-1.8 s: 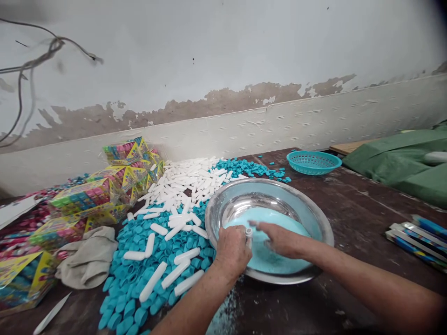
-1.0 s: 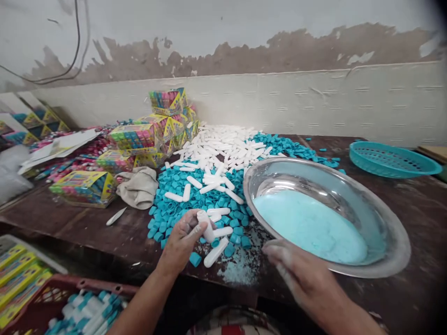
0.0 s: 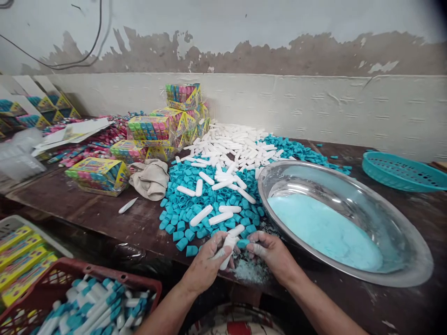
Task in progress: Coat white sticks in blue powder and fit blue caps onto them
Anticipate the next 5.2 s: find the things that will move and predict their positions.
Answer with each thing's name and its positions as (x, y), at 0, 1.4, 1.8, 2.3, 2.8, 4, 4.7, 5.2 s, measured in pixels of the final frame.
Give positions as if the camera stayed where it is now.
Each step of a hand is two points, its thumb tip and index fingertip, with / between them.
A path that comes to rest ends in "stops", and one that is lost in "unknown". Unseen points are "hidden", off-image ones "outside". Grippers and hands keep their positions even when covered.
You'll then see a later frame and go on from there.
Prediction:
white plastic stick: (229, 246) (247, 262) (249, 266) (252, 265) (194, 244) (217, 267) hidden hidden
blue plastic cap: (243, 244) (261, 254) (262, 263) (261, 260) (203, 234) (226, 260) (217, 277) hidden
blue plastic cap: hidden hidden hidden hidden (245, 238) (235, 255) (222, 273) hidden
left hand: (233, 245)/(236, 244) (253, 265)/(253, 267) (251, 274)/(244, 266) (252, 270)/(248, 263) (207, 244)/(203, 243) (221, 266)/(220, 268) unknown
right hand: (246, 245)/(251, 249) (261, 255)/(259, 258) (262, 266)/(265, 268) (259, 261)/(267, 265) (247, 243)/(241, 240) (235, 251)/(241, 254) (223, 276)/(226, 273) (236, 255)/(225, 255)

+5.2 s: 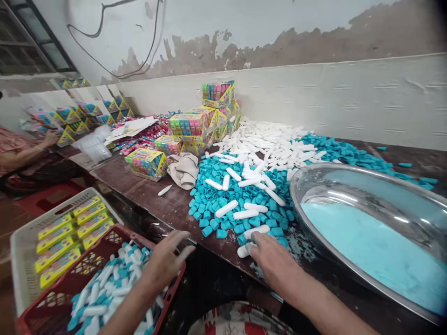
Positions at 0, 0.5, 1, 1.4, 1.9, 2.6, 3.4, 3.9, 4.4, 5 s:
white plastic stick: (247, 249) (262, 245) (279, 291) hidden hidden hidden hidden hidden hidden hidden
white plastic stick: (256, 231) (256, 231) (256, 231) (256, 231) (256, 230) (268, 254) (351, 244) (349, 242) (345, 244) (347, 241)
left hand: (190, 247)/(191, 239) (264, 255)/(264, 260) (293, 257)/(299, 246) (282, 254)/(282, 251) (249, 236)/(252, 233) (274, 260)/(280, 258) (326, 229)/(313, 232) (326, 229)/(311, 233) (324, 228)/(311, 233) (324, 229)/(306, 237)
right hand: (258, 252)/(247, 250) (280, 257)/(261, 241) (300, 261)/(285, 239) (318, 275)/(301, 272) (304, 286)/(294, 292) (288, 270)/(272, 249) (366, 246)/(357, 251) (374, 245)/(356, 245) (362, 250)/(343, 246) (367, 254)/(356, 252)

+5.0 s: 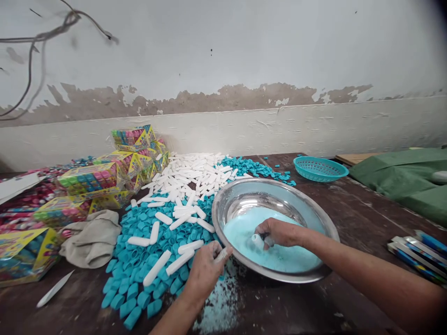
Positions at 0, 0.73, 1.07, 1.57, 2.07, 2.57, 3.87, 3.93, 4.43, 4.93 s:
white plastic stick: (258, 241) (268, 228) (263, 228) (195, 229) (116, 304) (100, 328) (149, 313) (148, 312) (174, 309) (198, 313)
blue plastic cap: hidden hidden hidden hidden hidden hidden hidden (196, 261) (190, 285) (204, 303)
left hand: (233, 245)/(225, 260) (267, 230)/(266, 233) (260, 229)/(260, 232) (200, 225)/(201, 223) (127, 294)/(134, 290) (114, 313)/(126, 308) (156, 306)/(164, 297) (155, 307)/(163, 298) (182, 307)/(186, 307) (205, 320)/(199, 318)
right hand: (267, 247)/(262, 248) (277, 238)/(270, 238) (279, 241)/(256, 225) unknown

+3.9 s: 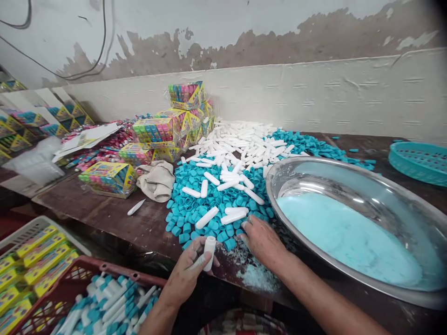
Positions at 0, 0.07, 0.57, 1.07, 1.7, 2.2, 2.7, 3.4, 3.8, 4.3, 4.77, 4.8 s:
white plastic stick: (209, 253) (207, 252) (230, 259) (245, 269) (251, 270) (253, 283) (137, 294) hidden hidden hidden hidden hidden
white plastic stick: (233, 218) (233, 218) (233, 218) (233, 218) (233, 218) (233, 218) (233, 218) (233, 217) (228, 231) (335, 226) (320, 232) (322, 232)
blue plastic cap: hidden (242, 225) (244, 245) (257, 265) (259, 268) (262, 281) (150, 281) hidden hidden hidden hidden hidden
left hand: (212, 250)/(216, 244) (211, 250)/(215, 244) (235, 259)/(236, 260) (250, 276)/(242, 272) (249, 279)/(250, 281) (258, 304)/(246, 302) (151, 301)/(145, 303) (227, 222)/(228, 220) (234, 228)/(233, 223) (296, 224)/(288, 229) (298, 223)/(292, 228) (299, 223)/(292, 228)
right hand: (241, 235)/(244, 233) (239, 235)/(242, 233) (246, 241)/(245, 239) (256, 268)/(262, 278) (258, 266)/(261, 277) (281, 284)/(264, 280) (266, 258)/(247, 243) (243, 220)/(239, 218) (244, 231)/(239, 229) (342, 228)/(337, 233) (330, 239)/(317, 238) (332, 239)/(319, 238)

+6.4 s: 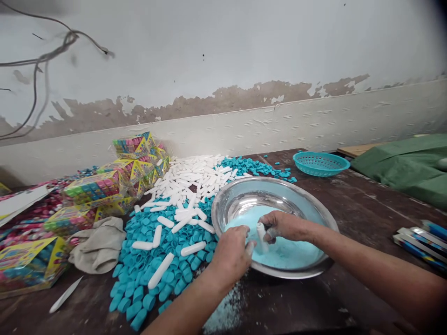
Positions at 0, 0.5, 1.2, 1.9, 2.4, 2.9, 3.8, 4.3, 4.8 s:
white plastic stick: (263, 236) (258, 231) (169, 274) (154, 298) (160, 301) (146, 301) (165, 302) (179, 307) (190, 321)
blue plastic cap: hidden hidden hidden hidden hidden hidden (186, 286) (197, 281) (198, 299)
left hand: (253, 243)/(252, 236) (259, 237)/(260, 237) (177, 274)/(180, 276) (163, 297)/(165, 298) (169, 302)/(172, 303) (155, 299)/(160, 301) (172, 302)/(180, 300) (187, 316)/(192, 316) (196, 333)/outside
right hand: (268, 241)/(266, 241) (278, 246)/(259, 239) (223, 282)/(216, 288) (198, 260)/(195, 262) (198, 272)/(193, 269) (188, 271)/(189, 271) (191, 291)/(183, 283) (194, 284)/(197, 280) (198, 300)/(205, 299)

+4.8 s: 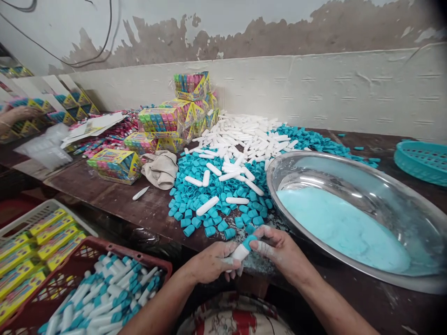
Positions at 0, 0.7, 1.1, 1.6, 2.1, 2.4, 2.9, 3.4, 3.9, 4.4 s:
white plastic stick: (239, 254) (208, 246) (193, 242) (195, 240) (217, 247) (225, 252) (153, 269) hidden hidden hidden
white plastic stick: (207, 206) (207, 206) (207, 206) (207, 206) (207, 206) (207, 206) (207, 206) (209, 204) (225, 217) (333, 224)
blue plastic cap: (249, 243) (251, 252) (204, 233) (205, 232) (226, 240) (232, 247) (165, 261) hidden hidden hidden
blue plastic cap: hidden hidden hidden hidden (235, 232) (237, 243) hidden hidden hidden hidden
right hand: (251, 244)/(254, 245) (249, 253)/(253, 259) (234, 229)/(228, 230) (228, 222)/(224, 221) (233, 233)/(235, 233) (233, 247)/(235, 250) (228, 242)/(222, 233) (228, 225)/(223, 225) (229, 220)/(224, 217) (351, 226)/(338, 230)

